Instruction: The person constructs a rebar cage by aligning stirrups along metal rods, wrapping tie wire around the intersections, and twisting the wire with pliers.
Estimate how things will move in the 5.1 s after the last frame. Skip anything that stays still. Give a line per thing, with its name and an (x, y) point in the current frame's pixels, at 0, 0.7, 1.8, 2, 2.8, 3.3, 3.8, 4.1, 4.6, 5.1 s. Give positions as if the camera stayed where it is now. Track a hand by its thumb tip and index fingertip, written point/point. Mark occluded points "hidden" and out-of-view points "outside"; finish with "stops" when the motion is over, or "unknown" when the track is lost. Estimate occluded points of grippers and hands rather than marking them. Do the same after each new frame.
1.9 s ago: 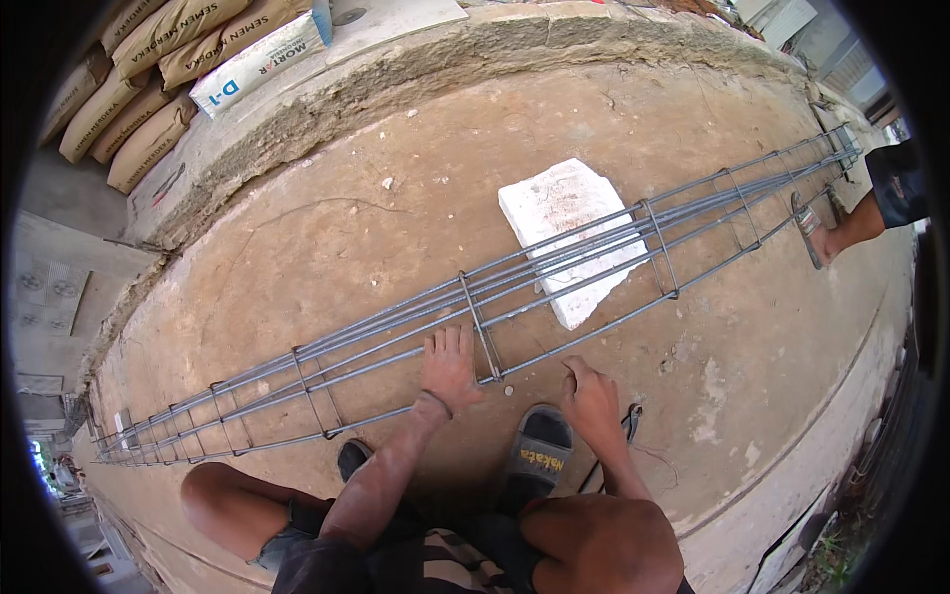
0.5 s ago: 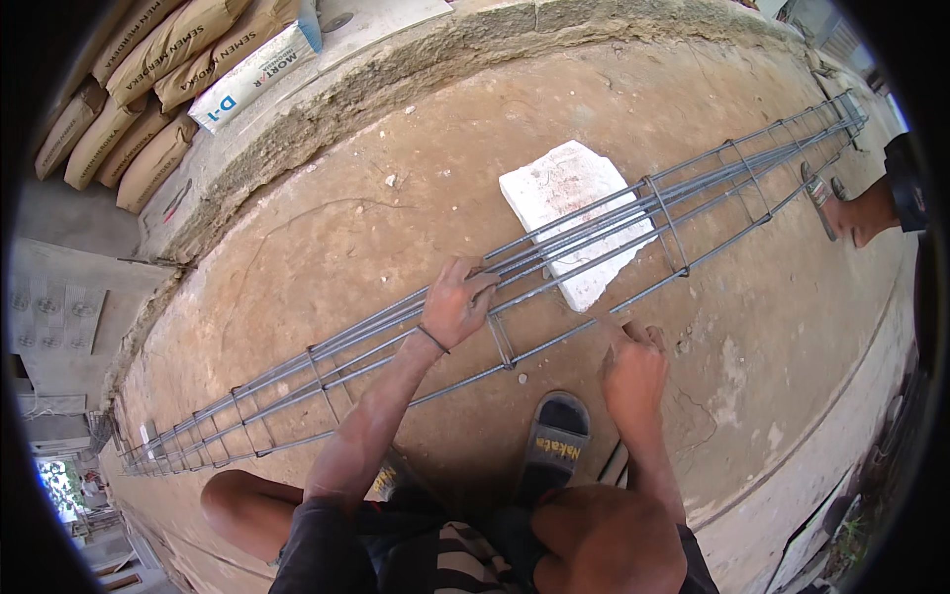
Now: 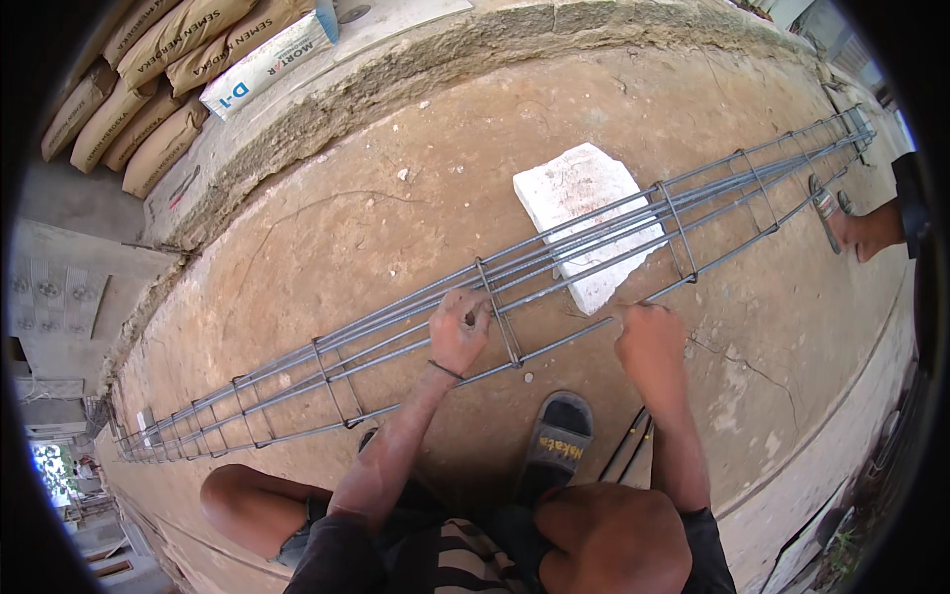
thin tie wire strand: (727, 356) (559, 159) (605, 238) (603, 257) (614, 334) (629, 337) (630, 325) (623, 323) (625, 322) (632, 328)
left hand: (486, 307)/(487, 296) (506, 324)/(511, 310) (516, 343)/(512, 335) (505, 332)/(500, 330) (475, 304)/(463, 315) (480, 319)/(466, 321) (494, 333)/(486, 320) (498, 334)/(493, 323) (500, 325)/(496, 330) (517, 307)/(501, 331)
right hand: (629, 330)/(617, 316) (527, 271)/(536, 274) (519, 285)/(512, 278) (502, 296)/(510, 288) (516, 331)/(524, 330) (523, 338)/(530, 336) (521, 337)/(528, 334) (521, 339)/(528, 335) (519, 339)/(527, 337) (529, 337)/(534, 333)

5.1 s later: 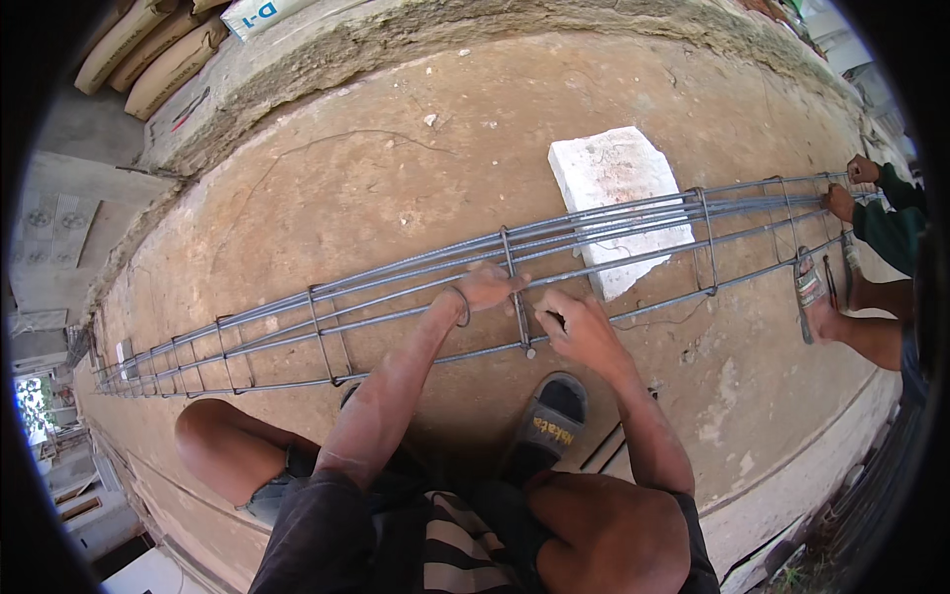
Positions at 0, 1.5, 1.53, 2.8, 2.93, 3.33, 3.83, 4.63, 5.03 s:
thin tie wire strand: (646, 324) (646, 355) (646, 354) (514, 289) (510, 288) (524, 290) (566, 334) (540, 354) (555, 406)
left hand: (531, 279)/(509, 301) (490, 308)/(510, 290) (490, 306)/(509, 290) (499, 299)/(499, 296) (492, 291)/(490, 293) (567, 296)/(568, 275) (505, 299)/(510, 278) (510, 289)/(505, 284) (521, 296)/(513, 281)
right hand: (543, 315)/(548, 311) (534, 319)/(535, 316) (534, 319)/(534, 316) (521, 293)/(528, 294) (524, 297)/(527, 297) (513, 312)/(514, 302) (556, 296)/(544, 305) (561, 384)/(553, 368) (575, 430)/(566, 419)

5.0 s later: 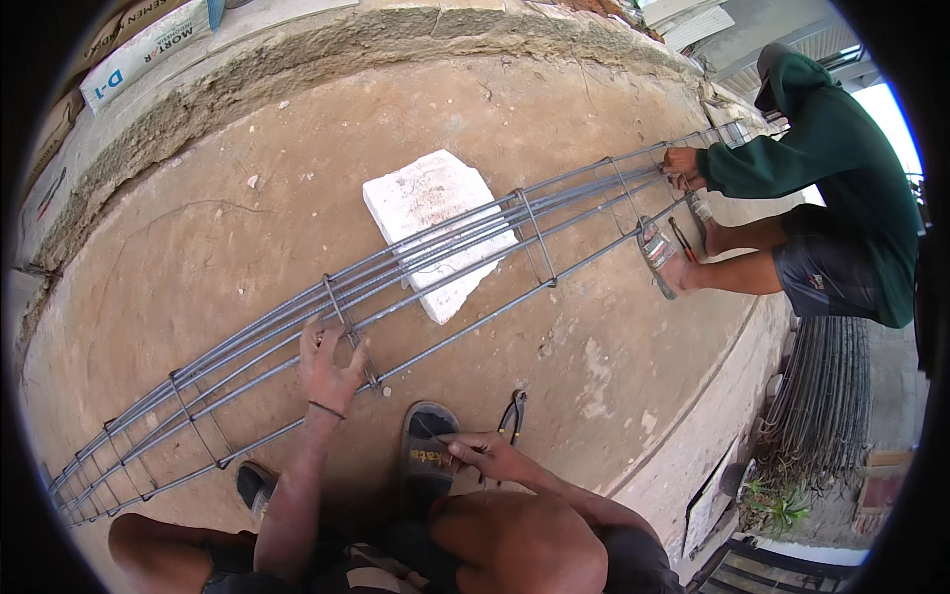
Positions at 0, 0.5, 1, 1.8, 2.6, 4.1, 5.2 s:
long-handled metal pliers: (511, 420) (507, 434) (524, 419) (404, 321) (423, 310) (427, 304) (415, 320)
thin tie wire strand: (423, 435) (350, 360) (364, 362) (458, 435) (495, 401) hidden hidden
left hand: (356, 341)/(344, 329) (351, 349)/(344, 331) (352, 348)/(352, 344) (363, 341)/(358, 343) (385, 308)/(427, 303) (404, 290)/(416, 288) (381, 301)/(401, 301)
right hand: (452, 452)/(440, 444) (492, 453)/(516, 437) (520, 427)/(515, 427) (443, 323)/(434, 301) (459, 316)/(450, 316) (475, 296)/(482, 291) (465, 328)/(477, 318)

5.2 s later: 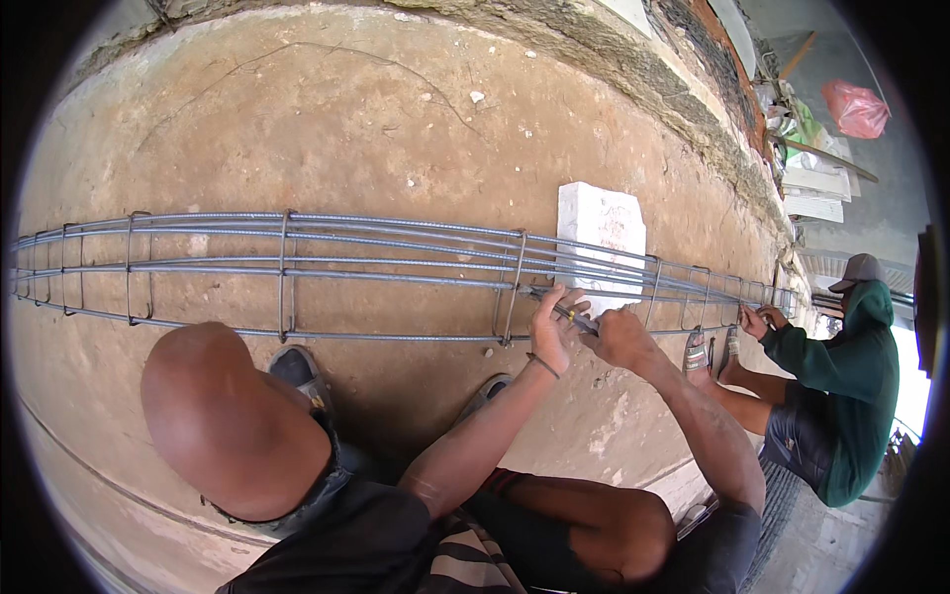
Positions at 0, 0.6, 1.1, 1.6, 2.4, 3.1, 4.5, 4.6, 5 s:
long-handled metal pliers: (572, 315) (581, 310) (588, 341) (607, 355) (656, 324) (548, 223) (694, 417) stops
thin tie wire strand: hidden hidden (594, 432) (567, 466) (550, 373) (637, 346) (688, 381) (691, 380) (701, 374)
left hand: (556, 284)/(564, 293) (558, 280)/(563, 293) (592, 308)/(588, 314) (607, 312)/(617, 330) (556, 193)/(576, 196) (498, 156)/(519, 121) (669, 322)/(662, 319) (656, 316)/(651, 311) (610, 360)/(610, 356)
right hand: (594, 341)/(605, 339) (597, 337)/(605, 322) (573, 396)/(575, 367) (589, 437)/(580, 411) (568, 383)/(566, 364) (650, 384)/(652, 355) (665, 354)/(671, 344) (679, 354)/(688, 348) (700, 375)/(694, 359)

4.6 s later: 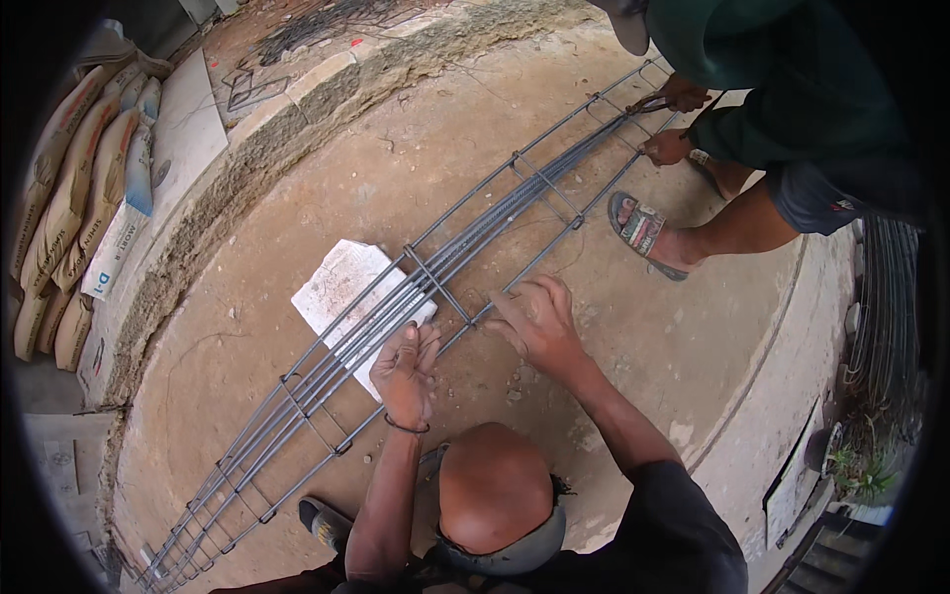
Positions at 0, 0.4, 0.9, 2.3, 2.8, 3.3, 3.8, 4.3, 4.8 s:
thin tie wire strand: (587, 309) (613, 277) (544, 305) (604, 374) (577, 301) hidden hidden hidden hidden
left hand: (407, 334)/(415, 326) (436, 400)/(442, 391) (437, 316)/(426, 293) (437, 277)/(440, 254) (437, 289)/(437, 265) (438, 300)/(434, 282) (470, 321)/(466, 319) (466, 308)/(468, 299) (440, 298)/(441, 297)
right hand: (500, 324)/(505, 304) (604, 284)/(580, 274) (551, 307)/(548, 298) (507, 303)/(507, 298) (483, 272)/(485, 271) (443, 266)/(447, 265) (450, 278)/(456, 274) (457, 263)/(457, 261) (457, 284)/(458, 284)

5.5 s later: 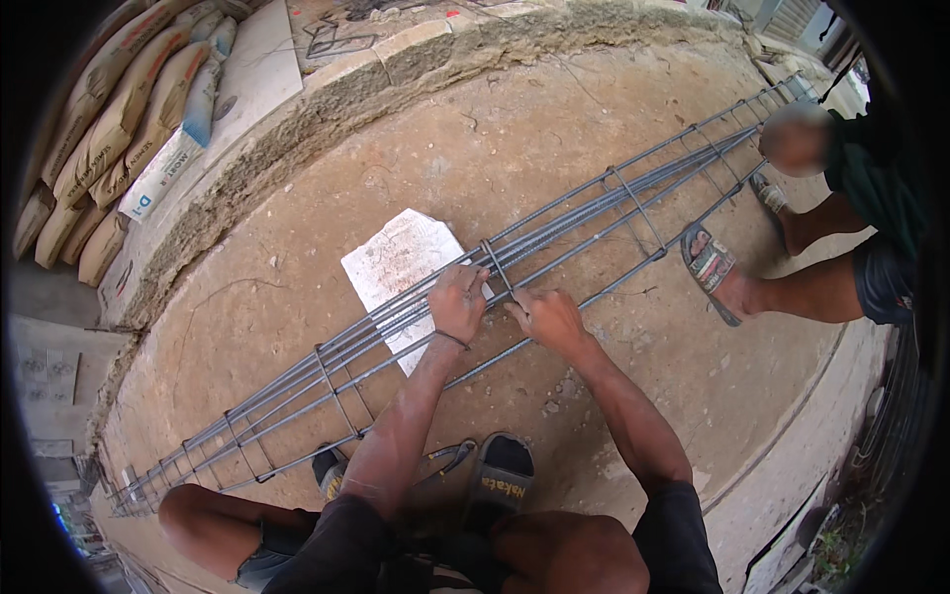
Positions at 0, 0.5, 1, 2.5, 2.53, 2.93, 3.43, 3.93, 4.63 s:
thin tie wire strand: (572, 290) (609, 297) (610, 299) (610, 327) (610, 321) (617, 307) (612, 300) (600, 341) (506, 311)
long steel rebar rod: (338, 389) (326, 400) (331, 386) (346, 373) (346, 372) (344, 376) (329, 365) (322, 376) (322, 376)
left hand: (482, 271)/(477, 274) (491, 302)/(485, 286) (507, 315)/(507, 283) (509, 304)/(503, 307) (508, 304)/(502, 308) (498, 301)/(499, 297) (505, 311)/(509, 297) (512, 282)/(508, 279) (514, 298)/(519, 285)
right hand: (518, 306)/(524, 303) (518, 315)/(523, 305) (524, 315)/(523, 306) (529, 330)/(517, 311) (528, 329)/(516, 311) (530, 327)/(523, 314) (517, 300)/(522, 296) (520, 315)/(520, 311) (491, 333)/(493, 328)

